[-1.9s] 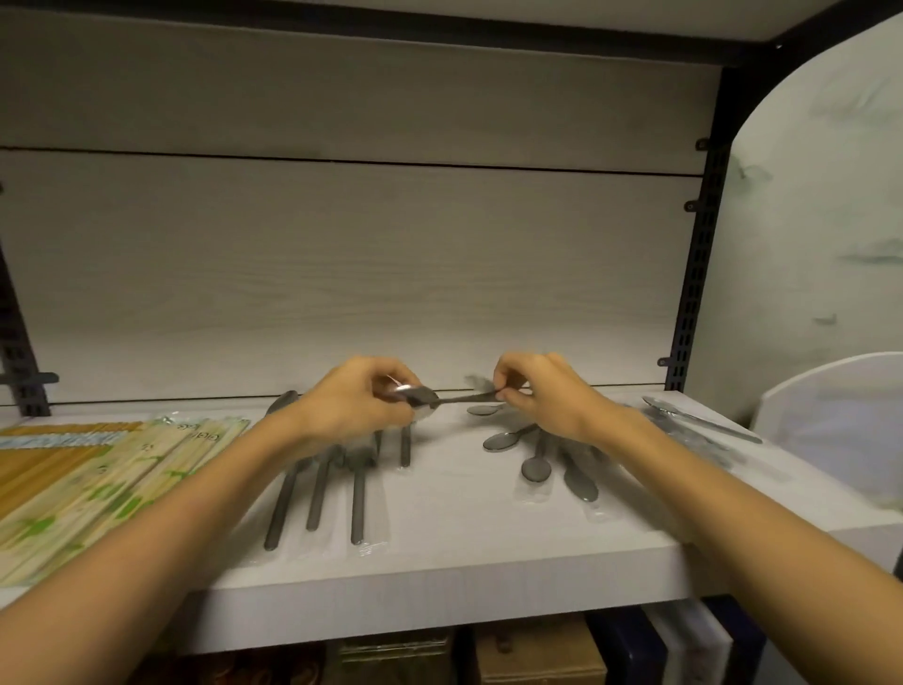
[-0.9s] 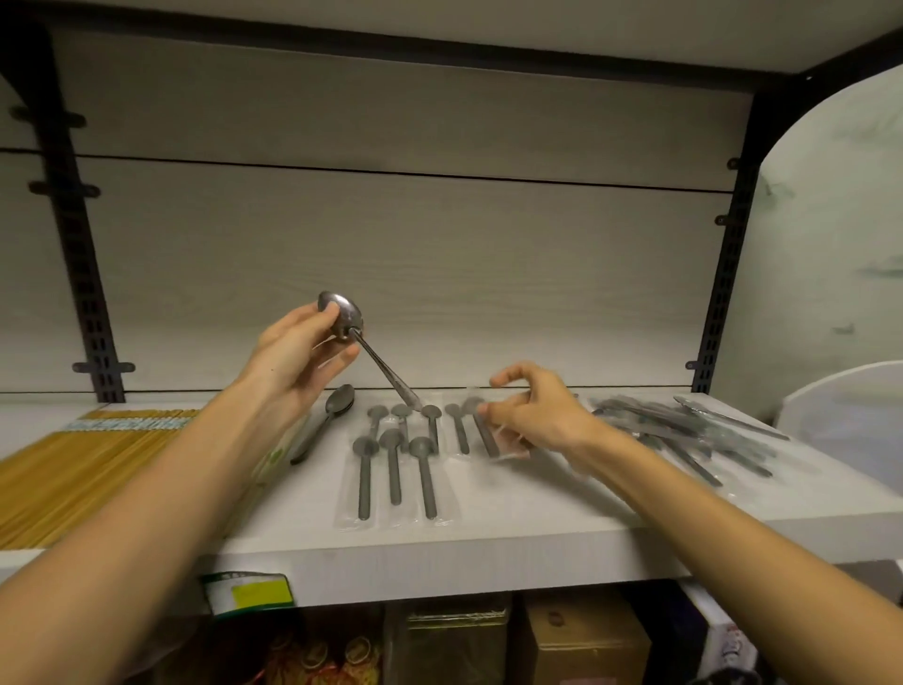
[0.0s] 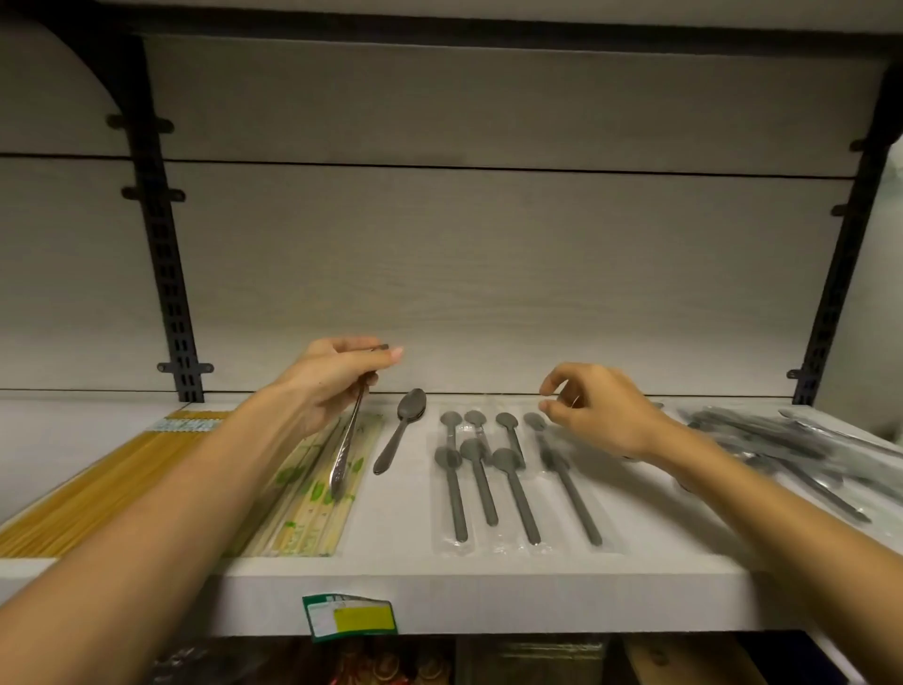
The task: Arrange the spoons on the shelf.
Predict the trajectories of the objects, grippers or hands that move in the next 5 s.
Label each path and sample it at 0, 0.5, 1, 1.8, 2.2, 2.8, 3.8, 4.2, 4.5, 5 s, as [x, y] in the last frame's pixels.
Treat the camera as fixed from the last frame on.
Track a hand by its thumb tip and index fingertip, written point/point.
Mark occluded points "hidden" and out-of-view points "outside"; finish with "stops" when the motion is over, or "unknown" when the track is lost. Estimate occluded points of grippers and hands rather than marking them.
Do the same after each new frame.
large metal spoon: [351, 421] [396, 413] [395, 434] [399, 431] [394, 438] [406, 432] stops
small wrapped spoon: [714, 444] [714, 444] [714, 444] [714, 444] [714, 444] [714, 444] [714, 444] [734, 441] [703, 409] [639, 389]
left hand: [401, 355]/[386, 348] [399, 364]/[400, 371] [413, 383]/[399, 383] [413, 413]/[411, 389] [429, 415]/[425, 387] [413, 423]/[414, 401] [664, 443]/[641, 422] [638, 450]/[636, 431] [597, 416]/[599, 405] [545, 368]/[547, 378]
right hand: [540, 402]/[541, 400] [550, 395]/[550, 396] [539, 414]/[544, 419] [534, 417]/[534, 420] [540, 430]/[536, 431] [534, 425]/[528, 397] [757, 457]/[743, 439] [723, 430]/[704, 420] [685, 439]/[667, 431] [677, 458]/[654, 450]

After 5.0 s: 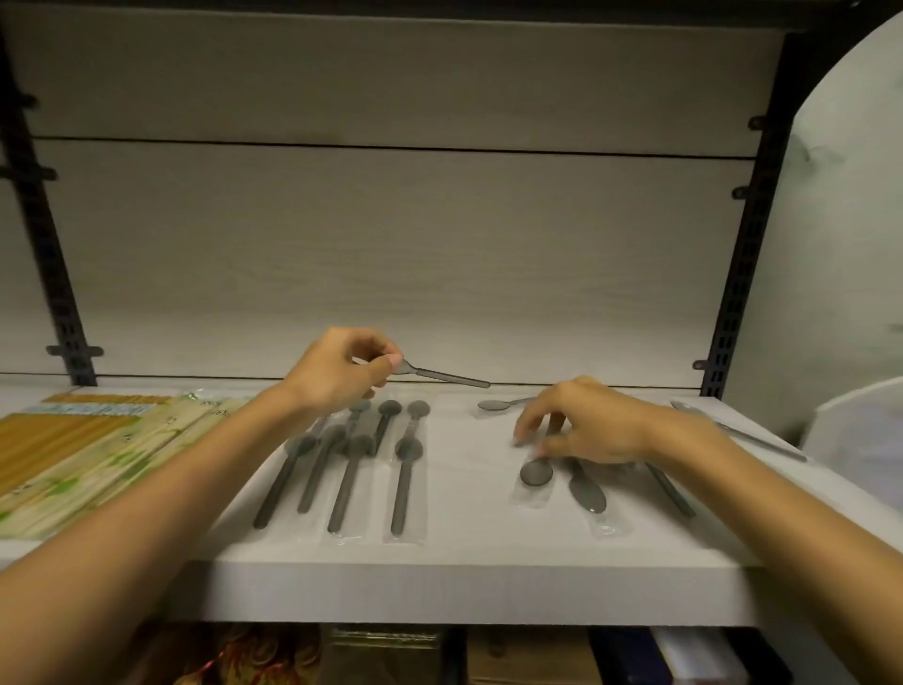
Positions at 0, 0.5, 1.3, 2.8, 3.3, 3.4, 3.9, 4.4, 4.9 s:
small wrapped spoon: [435, 374] [428, 364] [433, 390] [435, 423] stops
small wrapped spoon: [539, 465] [540, 454] [480, 426] [438, 474] [430, 479] stops
small wrapped spoon: [505, 404] [505, 404] [505, 404] [505, 404] [505, 404] [505, 404] [505, 404] [520, 384] [474, 384]
small wrapped spoon: [583, 484] [583, 484] [583, 484] [583, 484] [583, 484] [583, 484] [583, 484] [560, 452] [547, 385]
left hand: [398, 354]/[402, 364] [397, 344]/[400, 349] [425, 349]/[417, 333] [436, 408]/[459, 407] [446, 412]/[453, 412] [442, 409]/[454, 410] [488, 400]/[488, 380] [479, 380]/[486, 381] [432, 372]/[442, 365]
right hand: [532, 449]/[514, 440] [525, 472]/[510, 464] [467, 368]/[483, 348] [442, 448]/[446, 430] [426, 495]/[423, 465] [424, 495]/[422, 465] [572, 421]/[573, 419] [586, 474]/[571, 456] [576, 404]/[573, 392]

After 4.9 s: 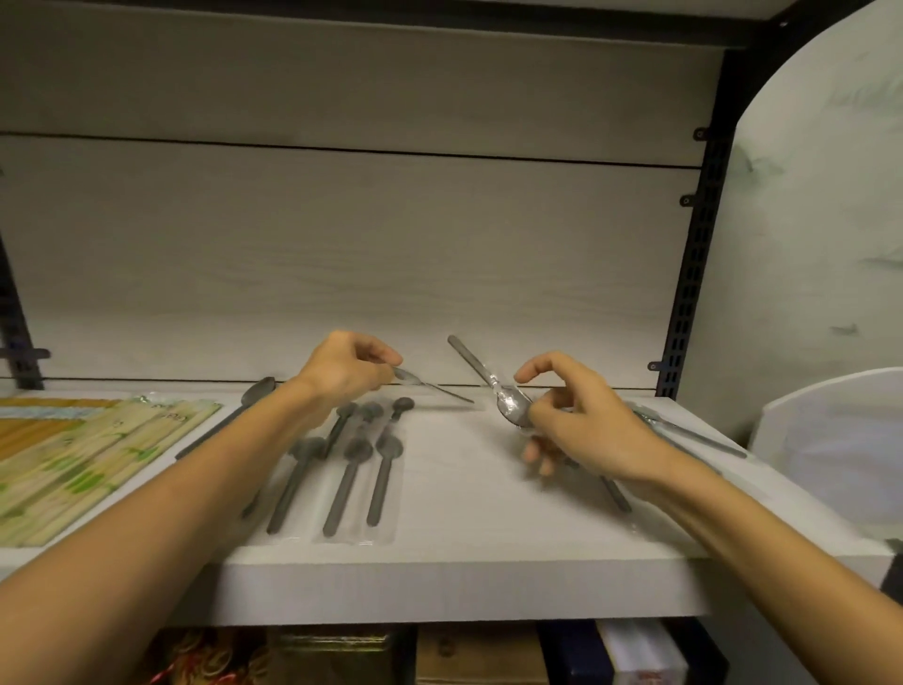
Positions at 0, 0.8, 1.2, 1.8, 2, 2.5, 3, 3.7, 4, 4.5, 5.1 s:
small wrapped spoon: [427, 384] [366, 336] [355, 339] [346, 369] [340, 397] [424, 458] [408, 490] stops
small wrapped spoon: [492, 384] [470, 335] [446, 405] [424, 429] [416, 433] [421, 427] stops
empty clear plastic wrapper: hidden hidden hidden hidden hidden hidden hidden hidden [541, 431] [507, 467] [490, 448]
small wrapped spoon: hidden hidden hidden hidden hidden hidden hidden hidden hidden [579, 416] [529, 409]
left hand: [387, 373]/[397, 365] [344, 340]/[338, 334] [325, 323]/[319, 322] [312, 319]/[287, 322] [324, 335]/[306, 326] [432, 404]/[427, 388] [431, 446]/[425, 435] [545, 439]/[552, 421] [538, 422]/[543, 418] [465, 405]/[489, 409] [452, 395]/[474, 393]
right hand: [521, 403]/[518, 391] [480, 304]/[473, 301] [435, 357]/[458, 347] [414, 438]/[419, 420] [414, 423]/[410, 409] [476, 416]/[469, 398] [510, 408]/[504, 384] [599, 447]/[602, 440] [612, 413]/[609, 416] [582, 434]/[587, 420] [537, 416]/[528, 425]

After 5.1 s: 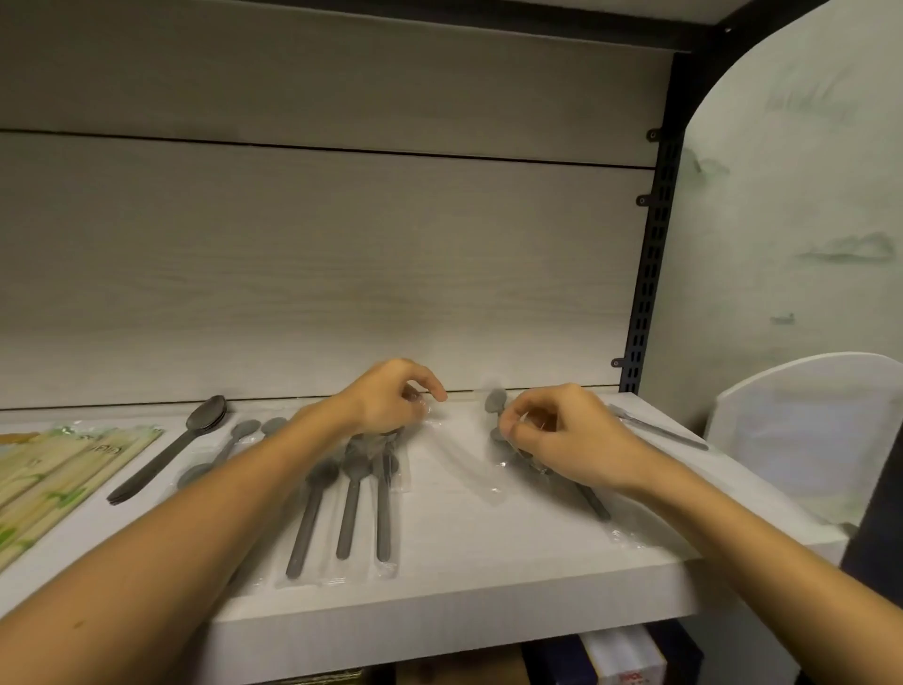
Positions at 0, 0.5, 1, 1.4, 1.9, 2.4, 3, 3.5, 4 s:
empty clear plastic wrapper: [463, 459] [455, 458] [424, 460] [360, 408] hidden hidden hidden hidden hidden
small wrapped spoon: [501, 418] [498, 429] [494, 435] [465, 445] [435, 485] [428, 505] stops
small wrapped spoon: [502, 422] [502, 422] [502, 422] [502, 422] [502, 422] [502, 422] [502, 422] [518, 420] [456, 390]
small wrapped spoon: [590, 499] [590, 499] [590, 499] [590, 499] [590, 499] [590, 499] [590, 499] [657, 442] [595, 422]
left hand: [421, 406]/[443, 403] [463, 433]/[446, 432] [443, 427]/[446, 421] [373, 381]/[375, 373] [370, 403]/[380, 396] [373, 401]/[369, 421] [518, 435]/[504, 426] [512, 437]/[517, 423] [453, 399]/[456, 384]
right hand: [510, 425]/[502, 435] [513, 440]/[499, 435] [506, 448]/[495, 443] [481, 457]/[469, 452] [442, 496]/[435, 476] [445, 506]/[440, 483] [576, 488]/[579, 473] [608, 435]/[577, 436] [553, 429]/[530, 429]

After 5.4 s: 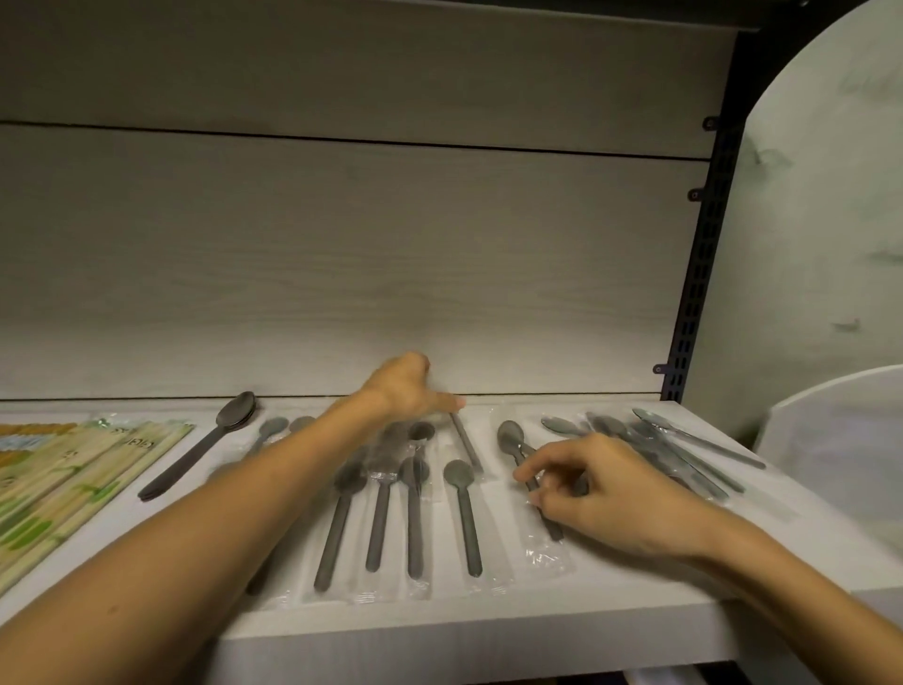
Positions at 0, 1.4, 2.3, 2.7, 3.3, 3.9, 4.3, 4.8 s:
small wrapped spoon: [526, 475] [485, 451] [483, 441] stops
small wrapped spoon: [559, 457] [559, 457] [569, 440] [491, 402] [422, 417] [415, 433] [439, 416] [511, 411]
small wrapped spoon: [570, 429] [570, 429] [596, 426] [581, 408] [542, 457] [503, 505] [499, 515] [499, 515]
left hand: [464, 403]/[427, 375] [488, 432]/[484, 432] [555, 439]/[551, 428] [482, 411]/[478, 395] [419, 403]/[431, 405] [405, 416]/[429, 408] [434, 407]/[449, 398] [518, 402]/[517, 399]
right hand: [531, 490]/[512, 484] [572, 391]/[566, 401] [646, 440]/[644, 447] [631, 430]/[622, 415] [562, 467]/[549, 457] [506, 536]/[498, 513] [526, 487]/[517, 478] [572, 427]/[564, 433]

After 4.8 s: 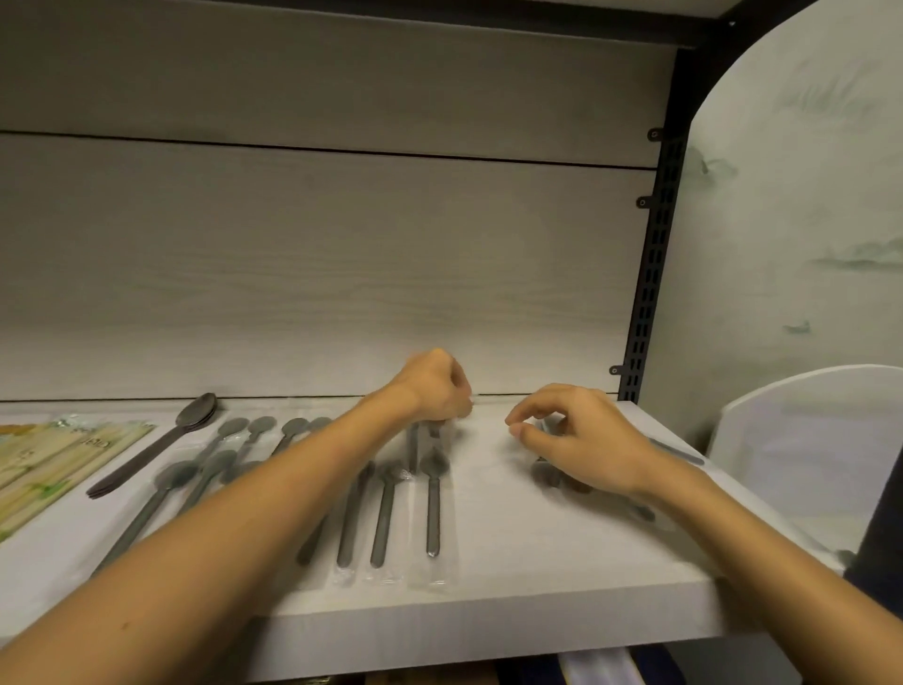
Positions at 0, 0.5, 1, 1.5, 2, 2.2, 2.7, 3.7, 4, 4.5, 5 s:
small wrapped spoon: [456, 410] [472, 448] [460, 449] [461, 444] [461, 444] [461, 444] [461, 444] [461, 444] [461, 444] [461, 444] hidden
large metal spoon: [570, 468] [570, 468] [566, 456] [550, 431] [485, 401] [405, 389] [147, 411] [160, 432] [161, 435] stops
left hand: [468, 401]/[468, 399] [484, 448]/[485, 438] [477, 430]/[476, 425] [469, 417]/[476, 417] [438, 406]/[440, 403] [363, 420]/[362, 414] [145, 416]/[144, 419] [148, 449]/[146, 446] [149, 449]/[146, 449] [329, 415]/[328, 391] [506, 430]/[524, 414]
right hand: [511, 425]/[504, 430] [548, 422]/[540, 423] [554, 431]/[566, 436] [547, 433]/[561, 418] [510, 364]/[515, 377] [479, 358]/[487, 358] [356, 373]/[358, 373] [364, 400]/[359, 406] [366, 408]/[368, 410] [452, 421]/[469, 382] [636, 441]/[629, 439]

